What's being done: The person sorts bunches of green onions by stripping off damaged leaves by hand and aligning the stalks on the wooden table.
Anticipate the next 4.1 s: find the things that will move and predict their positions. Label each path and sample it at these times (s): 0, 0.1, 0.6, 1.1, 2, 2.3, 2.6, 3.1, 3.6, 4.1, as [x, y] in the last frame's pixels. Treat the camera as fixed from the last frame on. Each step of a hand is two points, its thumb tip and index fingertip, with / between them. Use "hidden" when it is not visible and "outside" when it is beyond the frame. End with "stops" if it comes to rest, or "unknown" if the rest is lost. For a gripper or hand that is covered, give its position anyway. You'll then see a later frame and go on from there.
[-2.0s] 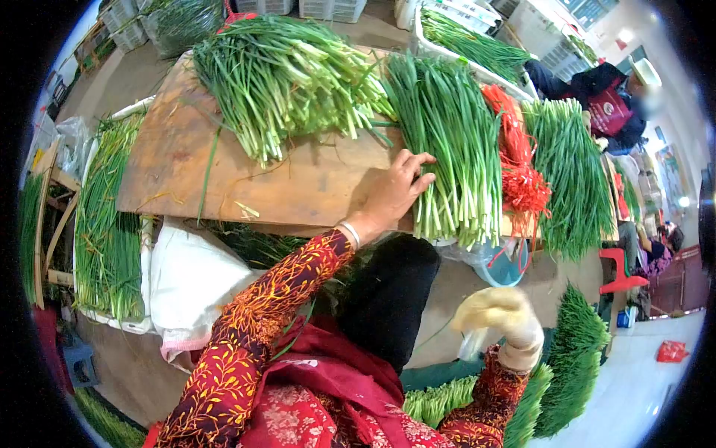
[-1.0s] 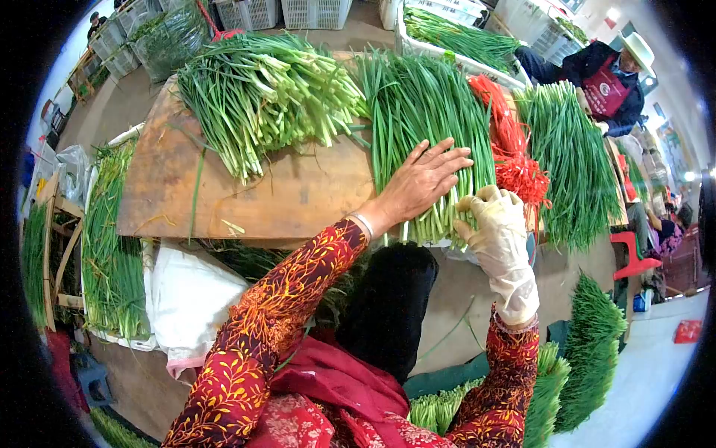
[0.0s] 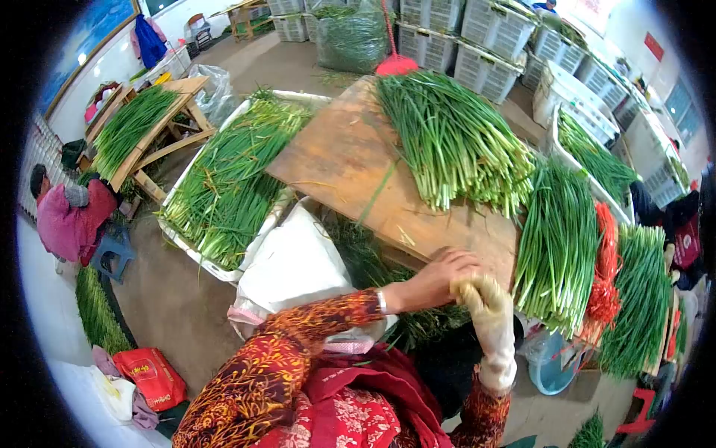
small bunch of green onions: hidden hidden hidden [305, 174] [345, 188] [342, 191] [349, 195] [349, 198] [348, 200] [330, 189]
left hand: [473, 292]/[484, 270] [437, 285]/[448, 265] [379, 213]/[387, 205] [313, 169]/[320, 160] [352, 217]/[359, 215] [353, 223]/[363, 221] [363, 228]/[370, 227] [372, 236]/[366, 234] [365, 232]/[367, 241] [336, 204]/[353, 212]
right hand: [457, 291]/[455, 285] [439, 248]/[438, 238] [426, 177]/[436, 177] [405, 195]/[412, 189] [361, 241]/[364, 244] [389, 235]/[392, 246] [371, 231]/[384, 231] [368, 233]/[379, 234] [369, 228]/[374, 222] [340, 339]/[339, 332]

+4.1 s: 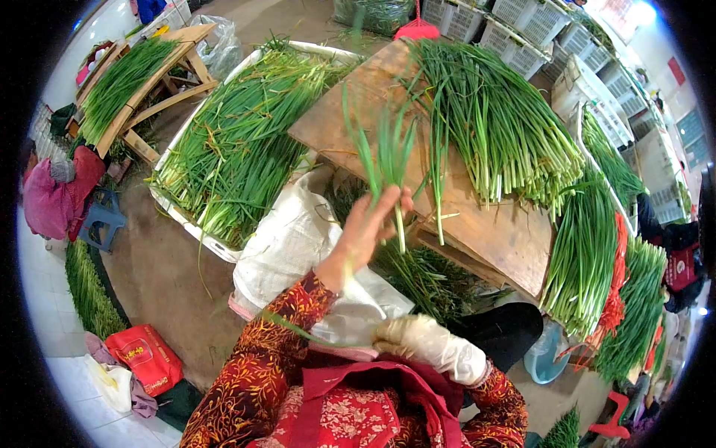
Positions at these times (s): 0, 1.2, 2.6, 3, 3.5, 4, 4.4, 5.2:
small bunch of green onions: [385, 168] [401, 194] [417, 193] [323, 115] [393, 152] [418, 163] [401, 159] [402, 145]
left hand: [394, 188]/[409, 198] [418, 227]/[423, 234] [428, 232]/[430, 240] [358, 134]/[374, 132] [437, 185]/[440, 183] [441, 197]/[442, 197] [433, 199]/[433, 203] [426, 189]/[430, 193]
right hand: [383, 342]/[380, 333] [428, 302]/[434, 296] [478, 240]/[471, 242] [485, 261]/[490, 254] [463, 213]/[472, 214] [448, 233]/[451, 232] [445, 200]/[446, 194] [460, 200]/[448, 198]

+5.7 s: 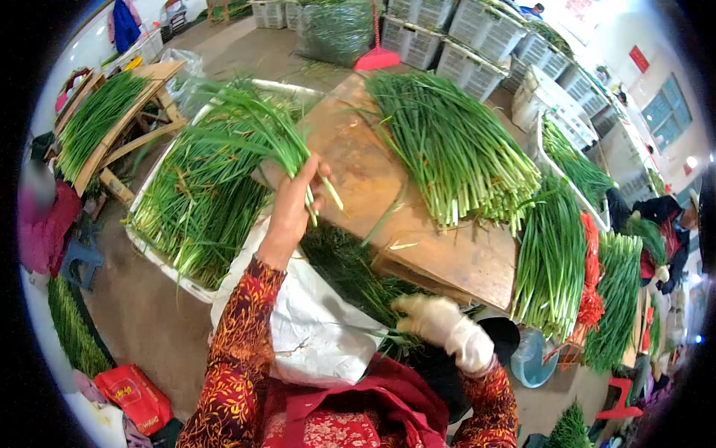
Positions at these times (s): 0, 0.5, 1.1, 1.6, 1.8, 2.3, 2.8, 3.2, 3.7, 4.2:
small bunch of green onions: [274, 140] [334, 179] [366, 197] [347, 194] [347, 197] [343, 198] [344, 193] [331, 172] [323, 191] [365, 181]
left hand: [315, 160]/[319, 166] [367, 206]/[370, 210] [395, 225]/[396, 228] [380, 224]/[380, 226] [378, 223]/[378, 223] [371, 228]/[372, 224] [367, 226]/[377, 225] [362, 203]/[374, 206] [361, 201]/[368, 201] [394, 215]/[394, 207]
right hand: [399, 317]/[399, 300] [501, 173]/[508, 175] [401, 246]/[403, 242] [408, 231]/[405, 227] [392, 226]/[386, 222] [385, 222]/[378, 217] [383, 221]/[380, 220] [400, 280]/[395, 281] [426, 208]/[437, 210] [394, 249]/[405, 248]

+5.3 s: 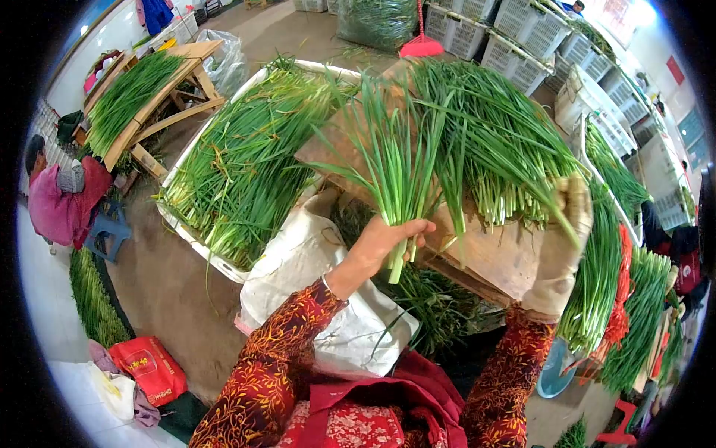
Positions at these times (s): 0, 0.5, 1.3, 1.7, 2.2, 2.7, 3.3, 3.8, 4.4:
small bunch of green onions: [401, 185] [419, 190] [386, 200] [408, 197] [400, 190] [405, 195] [408, 186] [380, 198] [424, 198]
left hand: [424, 222]/[424, 217] [443, 235]/[440, 225] [411, 236]/[414, 228] [439, 241]/[437, 234] [429, 238]/[432, 229] [416, 227]/[424, 232] [433, 215]/[442, 214] [420, 225]/[421, 221] [456, 250]/[456, 240]
right hand: [575, 184]/[569, 175] [460, 221]/[463, 211] [459, 260]/[465, 260] [443, 257]/[443, 258] [435, 229]/[436, 221] [430, 229]/[429, 222] [443, 297]/[450, 286] [488, 301]/[498, 296] [467, 265]/[457, 263]

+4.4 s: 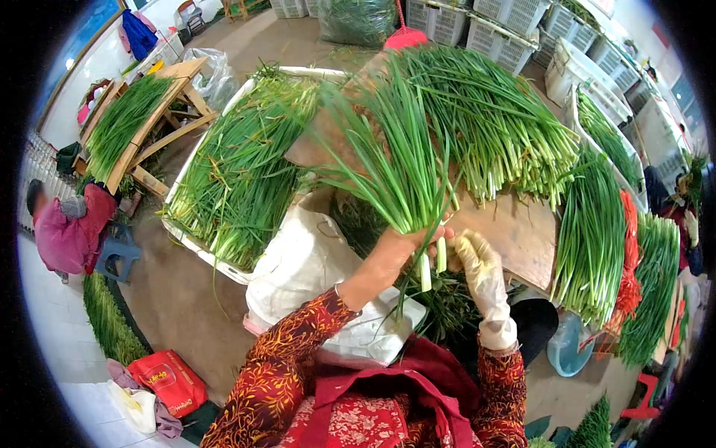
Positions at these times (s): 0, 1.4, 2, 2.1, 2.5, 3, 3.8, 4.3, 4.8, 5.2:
small bunch of green onions: [405, 179] [275, 145] [345, 166] [354, 168] [323, 157] [365, 165] [371, 170] [367, 161] [280, 121] [358, 153]
left hand: [441, 226]/[443, 217] [343, 137]/[336, 111] [407, 198]/[409, 194] [416, 199]/[416, 195] [382, 173]/[383, 171] [419, 197]/[418, 191] [418, 204]/[424, 202] [419, 208]/[419, 197] [338, 130]/[344, 131] [401, 185]/[407, 186]
right hand: [457, 241]/[447, 240] [403, 317]/[411, 313] [439, 162]/[443, 164] [436, 161]/[436, 166] [442, 266]/[452, 252] [432, 212]/[436, 209] [427, 224]/[426, 213] [435, 195]/[428, 191] [430, 327]/[425, 311] [566, 122]/[567, 109]

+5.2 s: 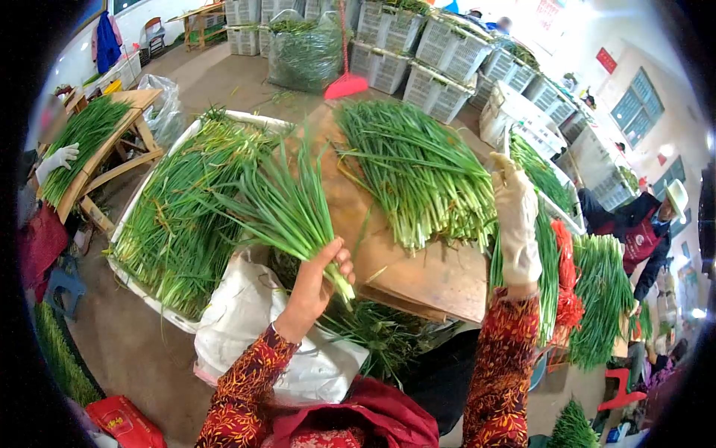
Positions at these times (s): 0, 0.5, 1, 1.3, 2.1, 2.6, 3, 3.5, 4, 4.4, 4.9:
small bunch of green onions: [296, 213] [320, 228] [324, 228] [310, 227] [305, 224] [311, 226] [301, 230] [284, 205] [356, 247] [369, 247] [360, 258]
left hand: [336, 243]/[341, 243] [372, 260]/[371, 250] [363, 265]/[363, 261] [356, 258]/[357, 253] [348, 259]/[353, 252] [352, 260]/[360, 256] [352, 258]/[357, 254] [327, 223]/[331, 225] [388, 285]/[385, 272] [413, 281]/[415, 259] [428, 302]/[434, 288]
right hand: [491, 175]/[492, 162] [423, 240]/[419, 241] [374, 264]/[371, 261] [381, 262]/[379, 259] [360, 260]/[364, 251] [365, 260]/[363, 256] [375, 264]/[373, 257] [419, 330]/[405, 328] [402, 309]/[401, 301] [461, 302]/[440, 289] [458, 290]/[458, 271]

